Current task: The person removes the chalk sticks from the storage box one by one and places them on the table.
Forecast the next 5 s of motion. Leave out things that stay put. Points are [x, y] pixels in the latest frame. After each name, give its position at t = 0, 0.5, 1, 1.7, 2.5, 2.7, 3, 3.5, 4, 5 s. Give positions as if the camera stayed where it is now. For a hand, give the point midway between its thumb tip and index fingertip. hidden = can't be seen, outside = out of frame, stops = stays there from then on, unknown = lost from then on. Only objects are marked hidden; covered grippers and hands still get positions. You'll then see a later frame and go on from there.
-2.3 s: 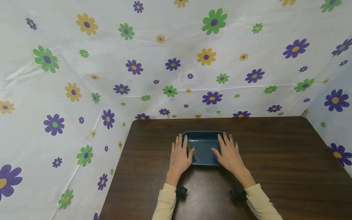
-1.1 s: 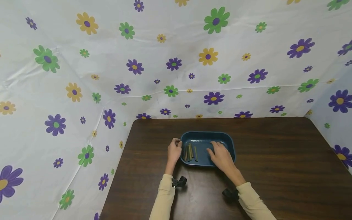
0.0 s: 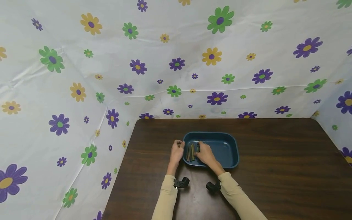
blue chalk stick: hidden hidden [197, 151] [202, 148] [226, 144] [231, 144] [238, 145] [248, 150] [256, 156] [259, 158]
right hand: [196, 149] [196, 149] [196, 149] [200, 146] [227, 140] [233, 140] [240, 142] [250, 146] [258, 153] [261, 155]

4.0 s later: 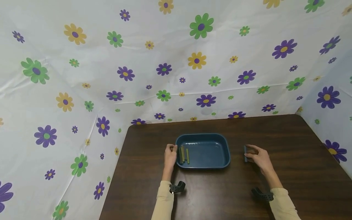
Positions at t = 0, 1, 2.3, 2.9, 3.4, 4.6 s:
right hand: [248, 151] [250, 152] [217, 144] [202, 144] [194, 147] [187, 151]

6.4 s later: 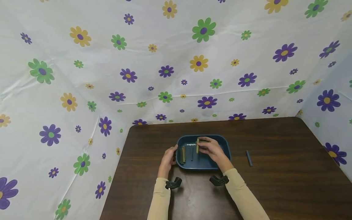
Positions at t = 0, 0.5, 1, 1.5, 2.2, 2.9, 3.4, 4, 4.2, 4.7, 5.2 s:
yellow-green chalk stick: [197, 145] [208, 144] [222, 145] [236, 146] [252, 153] [252, 157] stops
right hand: [199, 141] [209, 139] [223, 139] [239, 141] [254, 148] [254, 153] [258, 151] [252, 141] [247, 139] [239, 138] [224, 138]

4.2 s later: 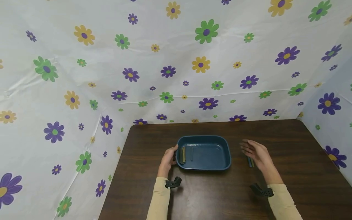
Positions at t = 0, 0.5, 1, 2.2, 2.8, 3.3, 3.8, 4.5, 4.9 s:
gray-blue chalk stick: [192, 153] [192, 153] [192, 153] [192, 153] [192, 153] [186, 154] [185, 153] [185, 152] [186, 150]
right hand: [247, 141] [239, 139] [225, 139] [198, 149] [192, 149] [189, 149] [185, 150] [184, 152] [187, 148]

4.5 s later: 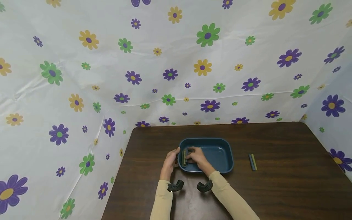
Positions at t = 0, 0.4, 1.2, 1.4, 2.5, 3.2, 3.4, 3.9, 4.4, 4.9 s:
gray-blue chalk stick: [187, 155] [189, 152] [198, 147] [202, 146] [226, 144] [245, 148] [248, 149] [256, 154] [259, 159] [257, 162]
olive green chalk stick: [185, 157] [190, 157] [201, 157] stops
right hand: [186, 154] [189, 150] [200, 144] [204, 142] [227, 140] [249, 145] [252, 146] [259, 151] [260, 155] [259, 158]

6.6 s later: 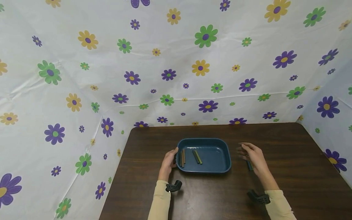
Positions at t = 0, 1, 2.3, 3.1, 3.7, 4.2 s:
olive green chalk stick: [199, 157] [199, 157] [199, 157] [199, 157] [195, 158] [188, 159]
dark gray chalk stick: [196, 157] [196, 157] [196, 157] [196, 157] [192, 158] [185, 159]
right hand: [241, 145] [224, 146] [206, 150] [202, 152] [196, 153] [188, 154]

